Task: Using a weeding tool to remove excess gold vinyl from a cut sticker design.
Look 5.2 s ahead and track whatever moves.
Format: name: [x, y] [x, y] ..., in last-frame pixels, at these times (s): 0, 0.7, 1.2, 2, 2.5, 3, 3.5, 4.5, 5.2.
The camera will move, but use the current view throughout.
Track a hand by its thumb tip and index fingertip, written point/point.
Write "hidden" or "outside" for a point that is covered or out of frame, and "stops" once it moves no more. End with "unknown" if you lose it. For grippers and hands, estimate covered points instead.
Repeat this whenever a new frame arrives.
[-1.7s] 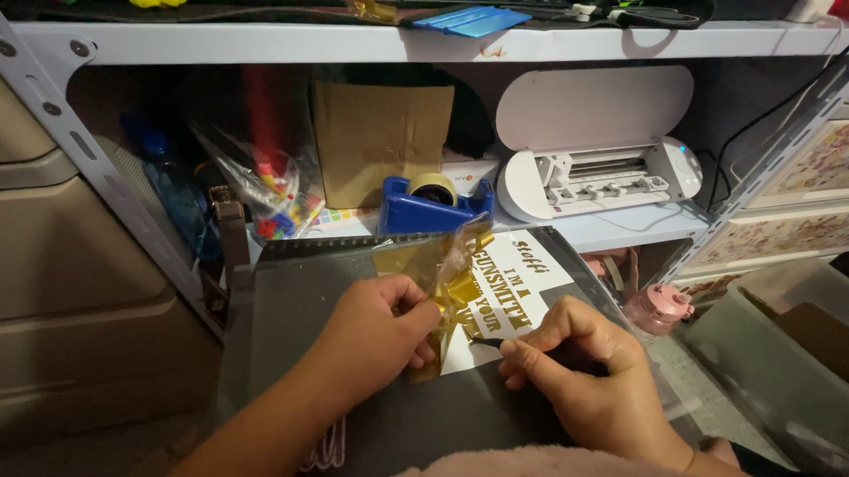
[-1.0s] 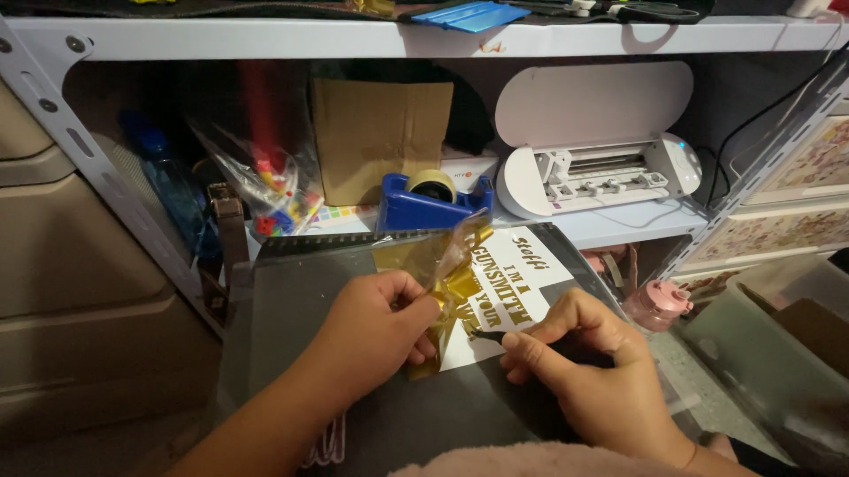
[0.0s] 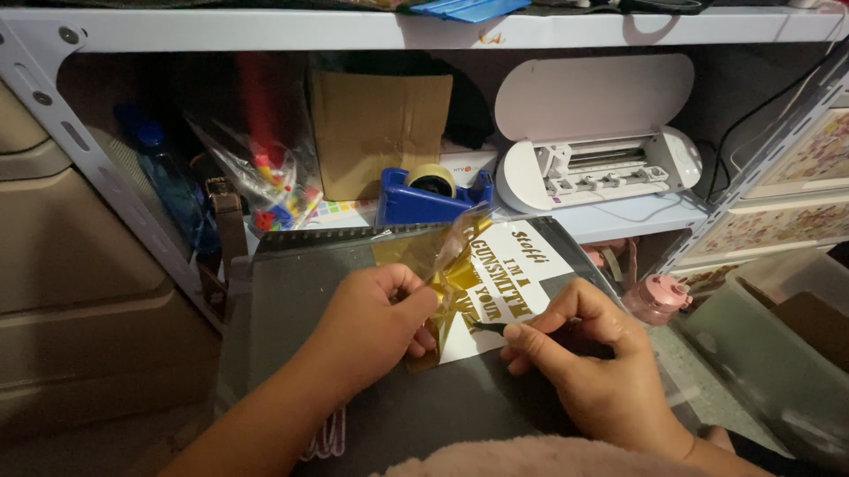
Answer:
black weeding tweezers: [497, 327] [568, 329] [503, 323] [500, 326] [577, 308] [544, 260] [554, 246] [534, 256] [540, 260]
right hand: [508, 329]/[544, 341] [514, 312]/[554, 329] [514, 315]/[556, 328] [510, 325]/[553, 335] [532, 295]/[566, 312] [523, 279]/[535, 259] [562, 237]/[565, 242] [499, 286]/[511, 274] [499, 289]/[514, 276]

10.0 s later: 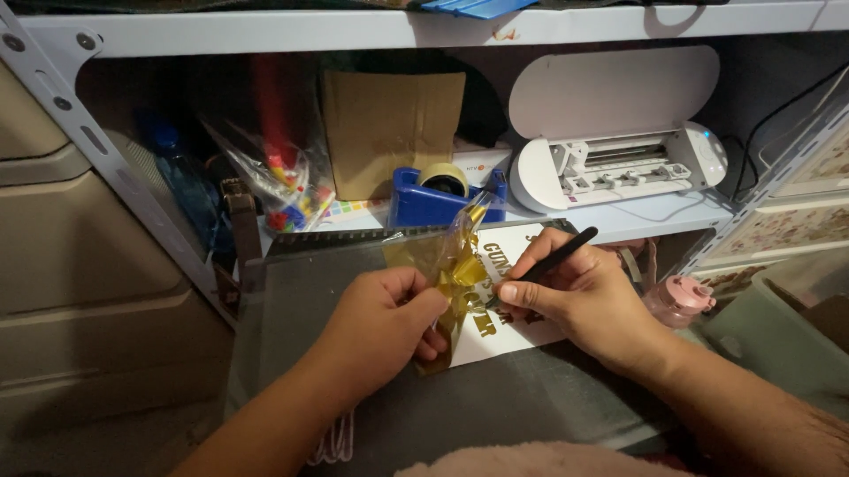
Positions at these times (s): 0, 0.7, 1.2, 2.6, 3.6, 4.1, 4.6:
black weeding tweezers: [547, 264] [556, 248] [623, 209] [551, 273] [591, 241] [570, 275] [553, 285]
right hand: [502, 289]/[522, 278] [514, 268]/[529, 263] [598, 191]/[599, 201] [501, 293]/[525, 286] [550, 251]/[561, 241] [527, 285]/[545, 278] [509, 301]/[526, 290]

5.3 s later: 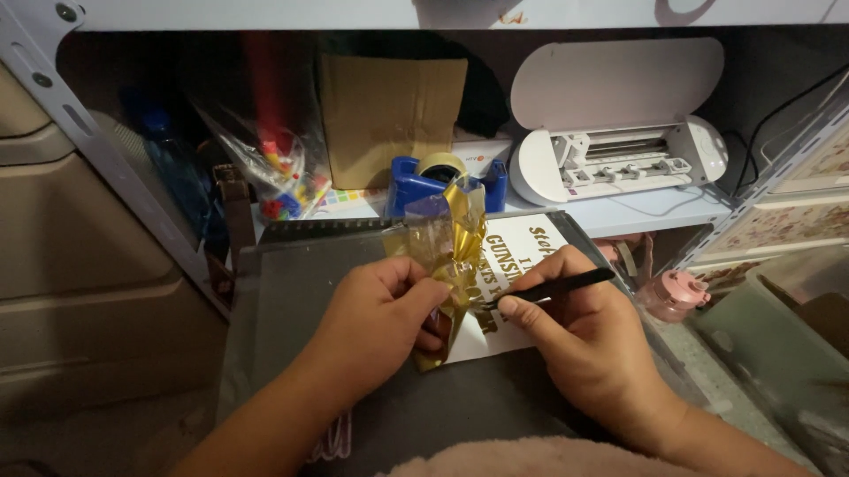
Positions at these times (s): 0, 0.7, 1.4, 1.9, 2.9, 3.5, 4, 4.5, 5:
black weeding tweezers: [549, 289] [553, 287] [579, 278] [574, 276] [567, 270] [575, 270] [573, 239] [558, 256] [561, 262]
left hand: [444, 286]/[440, 306] [443, 286]/[439, 303] [445, 288]/[443, 309] [445, 292]/[440, 308] [448, 289]/[440, 304] [451, 296]/[433, 307] [446, 297]/[433, 310] [452, 304]/[447, 309] [453, 305]/[451, 311]
right hand: [507, 299]/[521, 290] [508, 296]/[525, 292] [528, 288]/[553, 283] [529, 283]/[548, 279] [526, 271]/[559, 291] [531, 275]/[537, 280] [590, 220]/[586, 224] [526, 264]/[535, 259] [533, 266]/[538, 267]

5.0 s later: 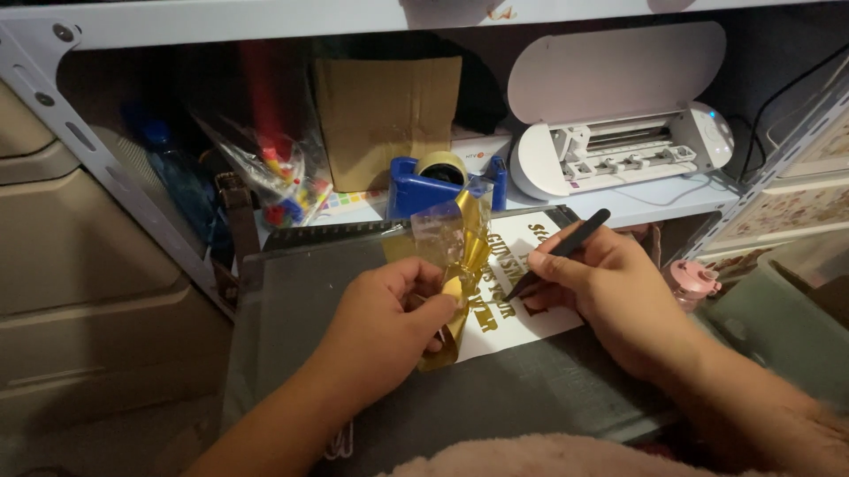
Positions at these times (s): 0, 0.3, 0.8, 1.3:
black weeding tweezers: [560, 252] [560, 225] [539, 244] [535, 244]
right hand: [532, 257]/[537, 258] [540, 236]/[554, 221] [517, 241]/[551, 243] [509, 236]/[561, 241]

